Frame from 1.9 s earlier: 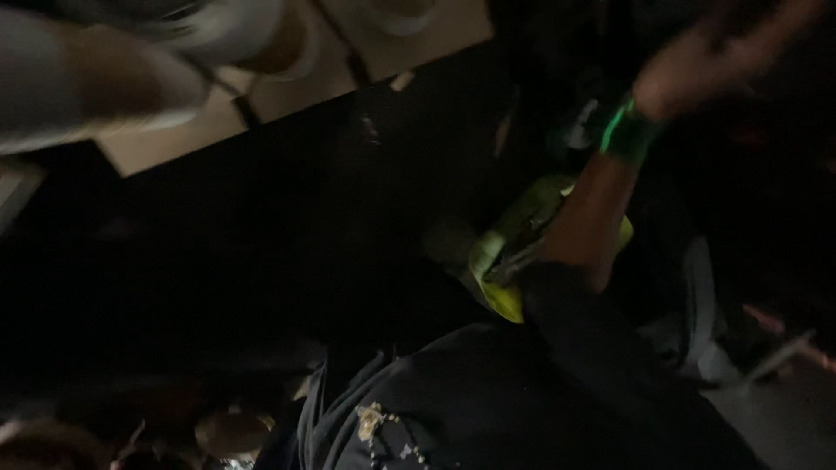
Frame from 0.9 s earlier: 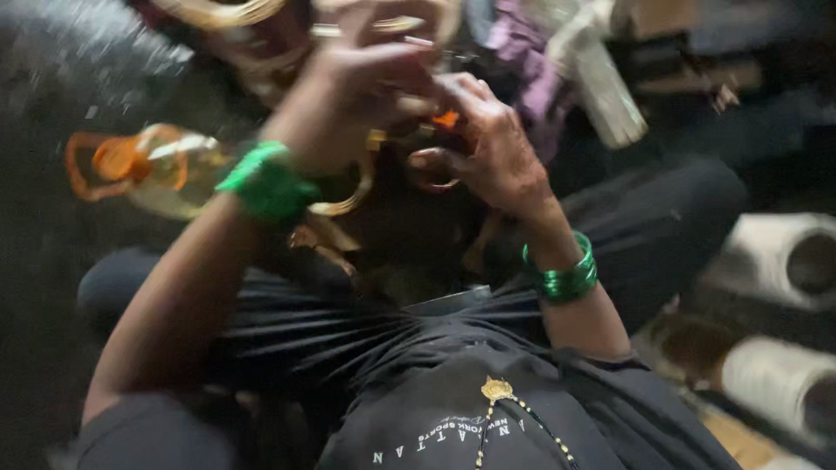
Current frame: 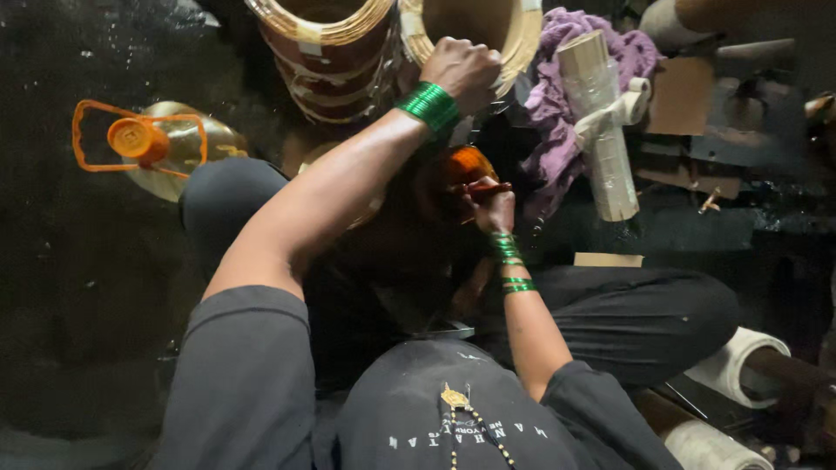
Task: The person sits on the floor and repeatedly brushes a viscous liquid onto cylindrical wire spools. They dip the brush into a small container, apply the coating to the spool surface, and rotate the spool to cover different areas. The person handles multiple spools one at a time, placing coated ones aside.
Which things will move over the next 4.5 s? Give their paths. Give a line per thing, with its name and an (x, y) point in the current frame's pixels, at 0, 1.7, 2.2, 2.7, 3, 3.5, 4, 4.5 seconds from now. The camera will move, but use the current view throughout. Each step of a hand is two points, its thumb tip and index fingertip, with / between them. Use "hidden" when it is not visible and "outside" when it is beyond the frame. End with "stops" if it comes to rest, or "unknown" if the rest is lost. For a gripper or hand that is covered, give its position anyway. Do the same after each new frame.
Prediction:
red-handled paintbrush: (481, 187) hidden (574, 6) (502, 204) outside (467, 186) (501, 197) outside
copper wire spool: (470, 39) (497, 18) (497, 12) (493, 60) (496, 47) (492, 48) (493, 68) (485, 57)
left hand: (493, 86)/(481, 72) outside outside outside outside outside outside outside/(498, 16)

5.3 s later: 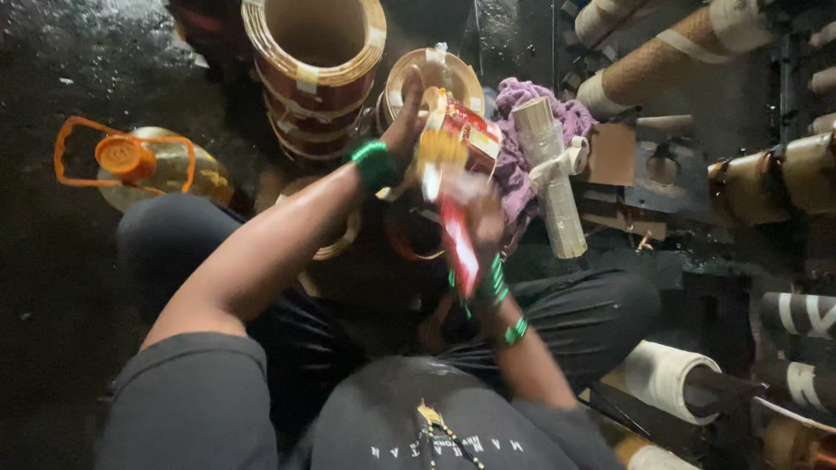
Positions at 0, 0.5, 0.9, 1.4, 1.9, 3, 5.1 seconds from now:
red-handled paintbrush: (452, 215) (490, 49) (480, 189) (476, 223) (524, 117) (528, 148) (372, 258)
copper wire spool: (457, 141) (457, 130) (458, 118) (459, 122) (421, 121) (421, 127) (324, 222)
left hand: (404, 68)/(465, 105) (405, 68)/(473, 99) (409, 63)/(470, 94) (440, 89)/(452, 77) (370, 77)/(387, 80) (365, 82)/(383, 84) unknown
right hand: (451, 196)/(447, 178) (513, 47)/(522, 8) (469, 190)/(460, 177) (483, 200)/(491, 181) (495, 111)/(498, 109) (502, 145)/(504, 140) (369, 257)/(352, 255)

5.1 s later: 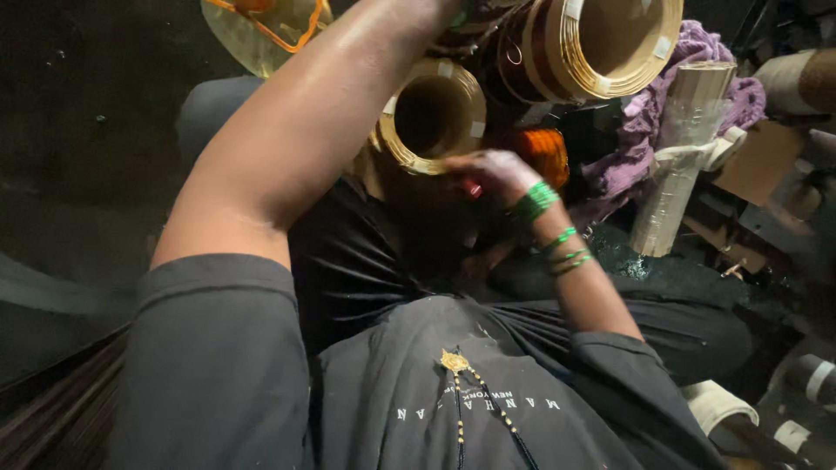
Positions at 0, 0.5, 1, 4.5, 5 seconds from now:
red-handled paintbrush: (464, 180) (501, 166) (524, 162) (592, 139) (667, 147)
copper wire spool: hidden hidden (679, 13) (746, 2) (710, 15)
right hand: (462, 178)/(444, 169) (485, 172)/(493, 169) (521, 145)/(518, 151) (599, 104)/(616, 93) (683, 122)/(683, 107)

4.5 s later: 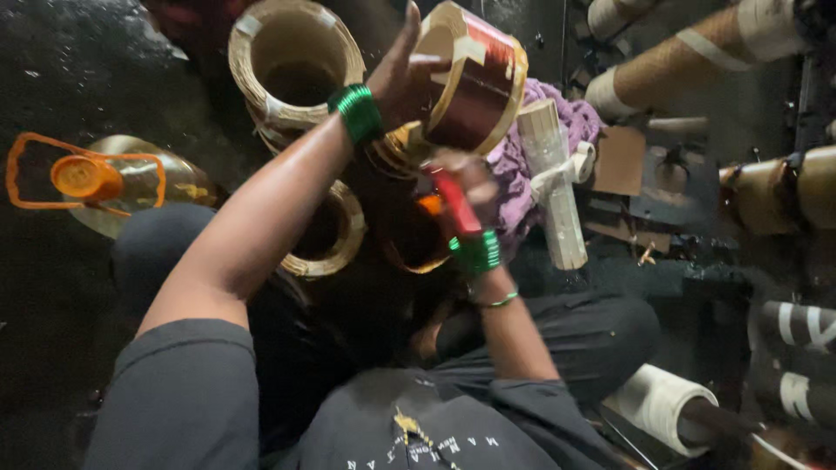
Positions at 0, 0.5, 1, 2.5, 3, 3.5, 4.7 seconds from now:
red-handled paintbrush: (451, 196) (498, 189) (523, 13) (479, 158) (460, 195) (447, 221) (479, 152)
copper wire spool: (473, 81) (473, 89) (463, 84) (467, 87) (462, 88) (423, 107) (403, 110)
left hand: (409, 5)/(473, 68) outside/(481, 19) (426, 14)/(463, 52) (418, 23)/(467, 48) (403, 5)/(473, 55) (359, 37)/(400, 45) (336, 60)/(372, 62)
right hand: (443, 168)/(451, 156) (499, 166)/(495, 155) (528, 17)/(536, 10) (476, 136)/(485, 119) unknown

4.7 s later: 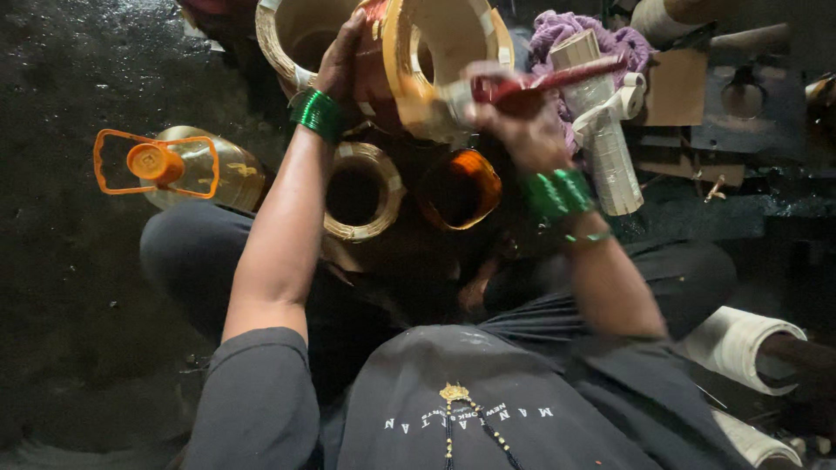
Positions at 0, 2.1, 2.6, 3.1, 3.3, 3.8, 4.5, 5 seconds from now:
red-handled paintbrush: (509, 89) (377, 228) (440, 223) (443, 193) (482, 180) (513, 134) (350, 111) (438, 292)
copper wire spool: (428, 63) (348, 201) stops
copper wire spool: (300, 37) (300, 37) (339, 96) (339, 128) (339, 148) (338, 197) (342, 182) (354, 169)
left hand: (354, 17)/(391, 16) (299, 108)/(283, 93) (364, 103)/(350, 88) unknown
right hand: (483, 110)/(484, 76) (388, 227)/(366, 229) (418, 226)/(412, 213) (434, 184)/(434, 179) (456, 182)/(459, 170) (504, 143)/(497, 120) (354, 133)/(357, 107) (430, 265)/(412, 244)

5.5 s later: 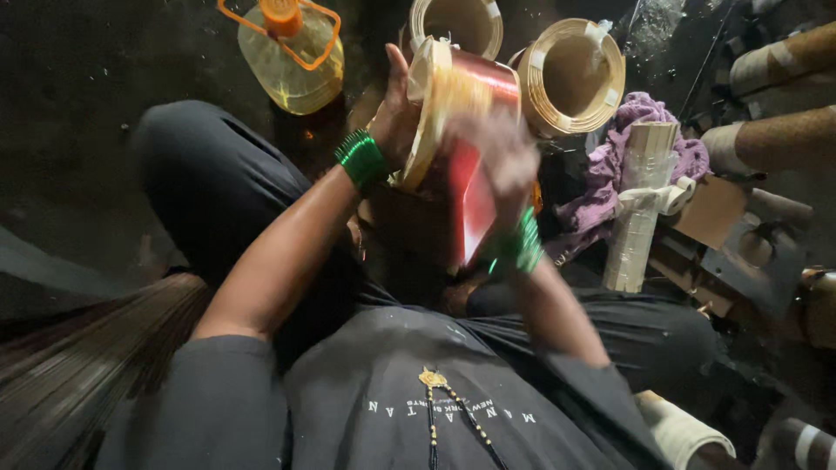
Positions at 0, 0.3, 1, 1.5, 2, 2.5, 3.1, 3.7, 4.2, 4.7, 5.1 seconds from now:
red-handled paintbrush: (464, 176) (488, 182) (508, 243) (422, 249) (486, 198) (545, 151) (441, 254) (458, 255) (522, 124) (474, 204) (554, 196)
copper wire spool: (460, 117) (461, 118) (462, 118) (455, 123) (456, 124) (460, 119) (464, 118) (470, 121) (454, 119) (465, 92) (429, 114)
left hand: (387, 46)/(470, 73) (384, 53)/(477, 81) (422, 79)/(454, 87) (373, 58)/(456, 99) (405, 37)/(478, 78) (426, 89)/(453, 83) (383, 59)/(475, 97) (437, 36)/(481, 64) (396, 71)/(445, 92) (397, 78)/(455, 107) (388, 90)/(404, 86)
right hand: (452, 132)/(459, 112) (470, 163)/(467, 144) (484, 208)/(493, 196) (423, 209)/(423, 191) unknown

